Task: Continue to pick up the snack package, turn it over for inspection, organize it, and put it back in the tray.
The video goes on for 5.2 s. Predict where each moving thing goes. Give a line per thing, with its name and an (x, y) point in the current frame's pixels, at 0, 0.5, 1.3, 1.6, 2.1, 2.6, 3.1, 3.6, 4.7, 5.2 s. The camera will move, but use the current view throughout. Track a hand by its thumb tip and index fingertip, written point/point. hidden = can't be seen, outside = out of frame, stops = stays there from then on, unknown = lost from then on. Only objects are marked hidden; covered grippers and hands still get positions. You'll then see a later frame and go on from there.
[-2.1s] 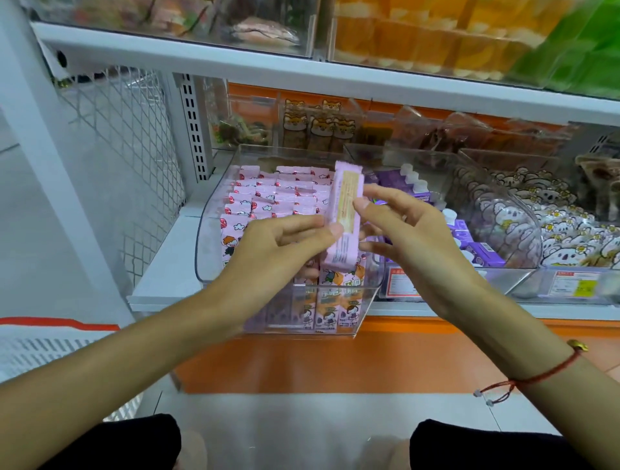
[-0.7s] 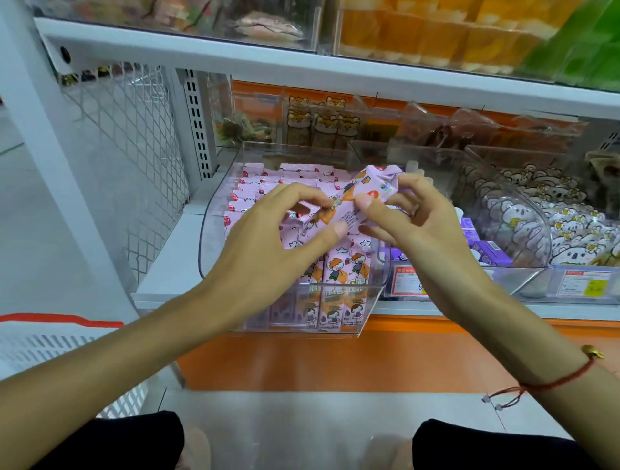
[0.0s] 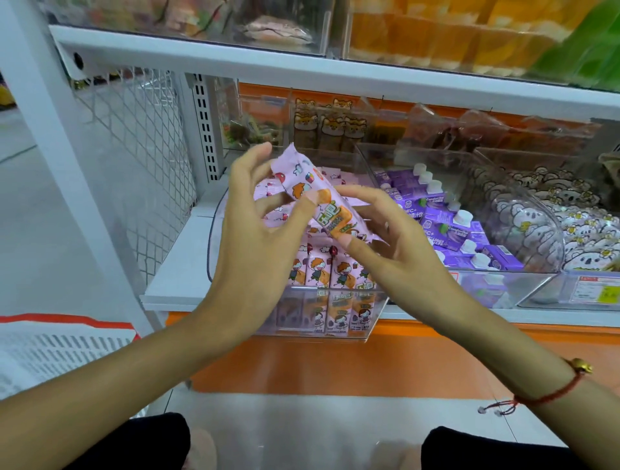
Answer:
pink cartoon snack packet: (323, 199) (258, 137) (278, 162) hidden hidden hidden hidden hidden hidden hidden
pink cartoon snack packet: hidden hidden hidden hidden (280, 173) (266, 135) (347, 226) (345, 227) (343, 239) (328, 219)
left hand: (314, 191)/(285, 144) (262, 147)/(245, 120) (275, 156)/(279, 145) (284, 163)/(286, 162) (278, 161)/(273, 163) (237, 89)/(238, 93) (318, 210)/(328, 191) (356, 250)/(337, 210) (341, 238)/(346, 223) (320, 240)/(328, 201)
right hand: (338, 233)/(331, 192) (289, 220)/(289, 198) (289, 219)/(283, 198) (291, 215)/(282, 190) (296, 256)/(282, 233) (307, 214)/(299, 198) (341, 227)/(338, 216) (345, 221)/(346, 213) (353, 207)/(349, 196) (336, 235)/(341, 191)

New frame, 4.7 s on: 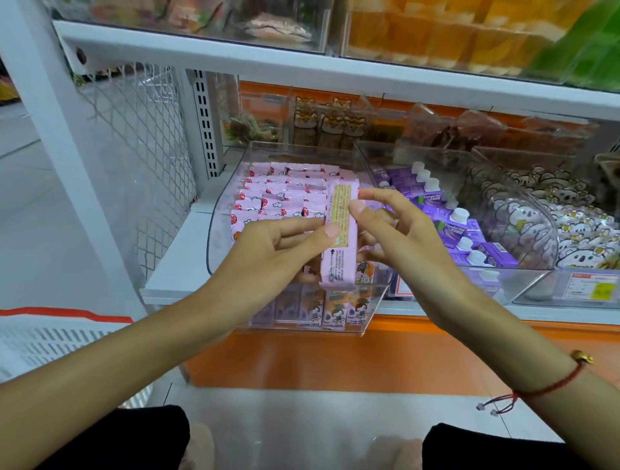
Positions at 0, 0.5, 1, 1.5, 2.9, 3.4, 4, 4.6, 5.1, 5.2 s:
pink cartoon snack packet: (340, 233) (326, 214) (320, 197) (320, 194) (259, 145) (265, 146) (280, 144) hidden hidden hidden
left hand: (338, 231)/(343, 217) (318, 234)/(325, 196) (312, 202)/(299, 166) (306, 186)/(285, 177) (253, 160)/(253, 128) (268, 151)/(275, 114) (278, 137)/(286, 115) (277, 166)/(285, 161) (277, 162)/(275, 161) (275, 140)/(271, 144)
right hand: (350, 201)/(347, 191) (333, 228)/(338, 185) (336, 228)/(335, 205) (352, 205)/(345, 192) (286, 240)/(284, 203) (289, 242)/(280, 206) (291, 242)/(282, 208) (296, 242)/(287, 228) (301, 250)/(293, 230) (301, 250)/(293, 229)

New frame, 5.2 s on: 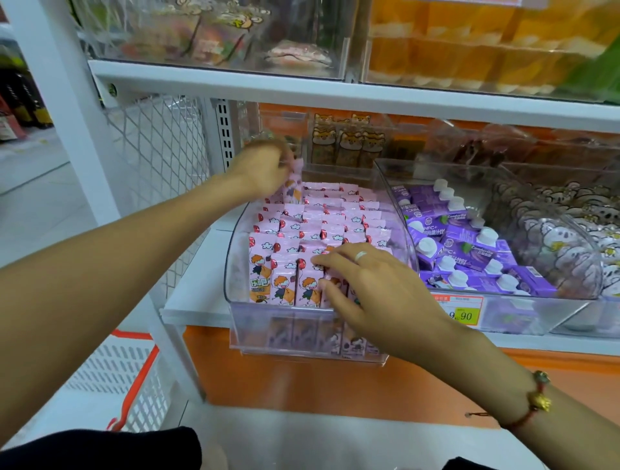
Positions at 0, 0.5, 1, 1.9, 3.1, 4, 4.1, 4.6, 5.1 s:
pink cartoon snack packet: (293, 184) (290, 180) (380, 265) (362, 250) (368, 231) (357, 232) (351, 236) (350, 226) (332, 219)
left hand: (294, 161)/(290, 165) (267, 130)/(267, 128) (338, 259)/(353, 228) (372, 277)/(354, 237) (353, 270)/(358, 220) (350, 266)/(343, 228) (345, 266)/(337, 230) (364, 253)/(347, 224) (329, 221)/(323, 187)
right hand: (319, 276)/(311, 253) (329, 239)/(329, 205) (361, 255)/(343, 240) (367, 244)/(367, 226) (372, 248)/(367, 198) (375, 236)/(366, 208) (373, 245)/(366, 213) (362, 238)/(369, 192) (355, 242)/(344, 212)

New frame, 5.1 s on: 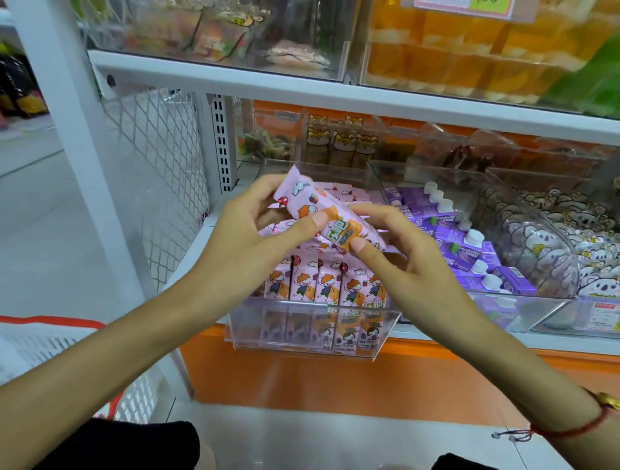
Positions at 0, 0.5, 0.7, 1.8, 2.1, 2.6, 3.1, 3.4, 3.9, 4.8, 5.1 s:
pink cartoon snack packet: (329, 215) (251, 152) (270, 162) hidden hidden hidden hidden hidden hidden hidden hidden
pink cartoon snack packet: hidden hidden hidden hidden (288, 202) (270, 158) (354, 249) (357, 248) (392, 253) (380, 270) (389, 245)
left hand: (327, 216)/(321, 184) (251, 158)/(234, 134) (272, 166)/(263, 140) (293, 198)/(294, 199) (291, 188)/(291, 186) (242, 118)/(246, 116) (332, 241)/(341, 212) (374, 288)/(354, 233) (390, 276)/(379, 252) (387, 277)/(396, 283) (379, 277)/(391, 245)
right hand: (350, 238)/(340, 209) (305, 197)/(300, 195) (292, 201)/(293, 199) (289, 254)/(280, 224) (294, 260)/(280, 237) (308, 229)/(309, 199) (336, 252)/(338, 252) (345, 251)/(347, 247) (379, 253)/(387, 228) (389, 245)/(386, 229) (396, 244)/(402, 200)

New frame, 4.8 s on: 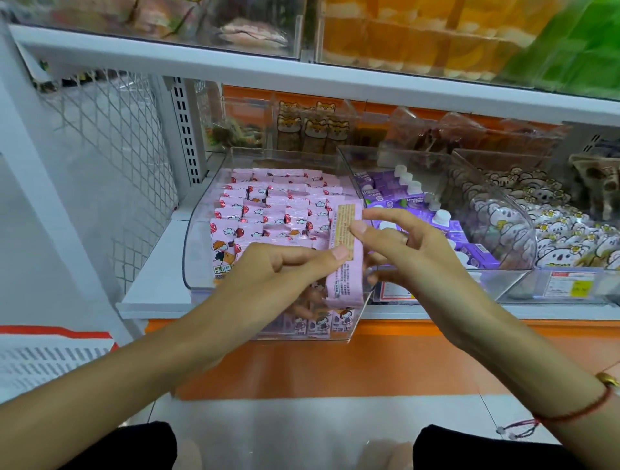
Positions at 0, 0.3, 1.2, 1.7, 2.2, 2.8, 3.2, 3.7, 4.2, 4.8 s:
pink cartoon snack packet: (345, 252) (350, 226) (337, 229) (330, 246) (332, 260) (317, 204) (266, 173) (243, 172) hidden hidden
left hand: (348, 257)/(359, 263) (341, 258)/(353, 225) (338, 254)/(333, 210) unknown
right hand: (353, 226)/(351, 211) (358, 224)/(363, 180) (357, 224)/(355, 201) (354, 227)/(342, 232) (364, 223)/(356, 215) (335, 240)/(331, 209) (304, 229)/(320, 177) (282, 259)/(276, 232) (274, 269)/(272, 243) (273, 273)/(268, 244)

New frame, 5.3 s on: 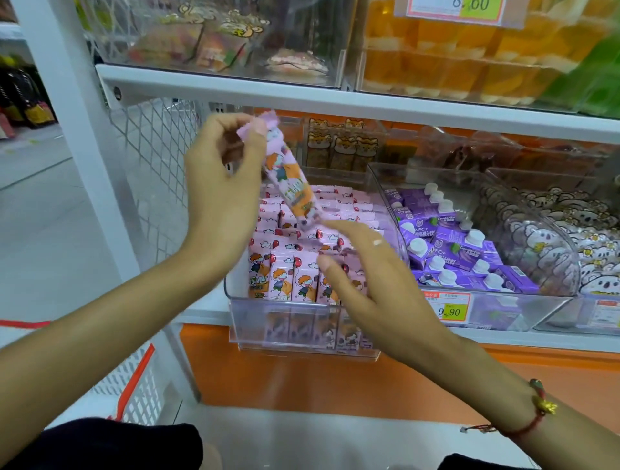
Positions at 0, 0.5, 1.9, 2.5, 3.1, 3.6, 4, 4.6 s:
pink cartoon snack packet: (285, 174) (362, 251) (369, 254) (359, 236) (367, 220) (350, 238) (344, 238) (320, 202)
left hand: (260, 121)/(264, 130) (336, 242)/(341, 218) (358, 251)/(364, 251) (354, 262)/(349, 225) (337, 227)/(351, 243) (356, 241)/(327, 231) (327, 260)/(323, 230) (338, 232)/(321, 187)
right hand: (315, 258)/(316, 222) (359, 244)/(358, 239) (375, 226)/(371, 223) (370, 231)/(361, 207) (391, 215)/(382, 198) (384, 222)/(368, 224) (353, 260)/(359, 222) (339, 264)/(343, 231)

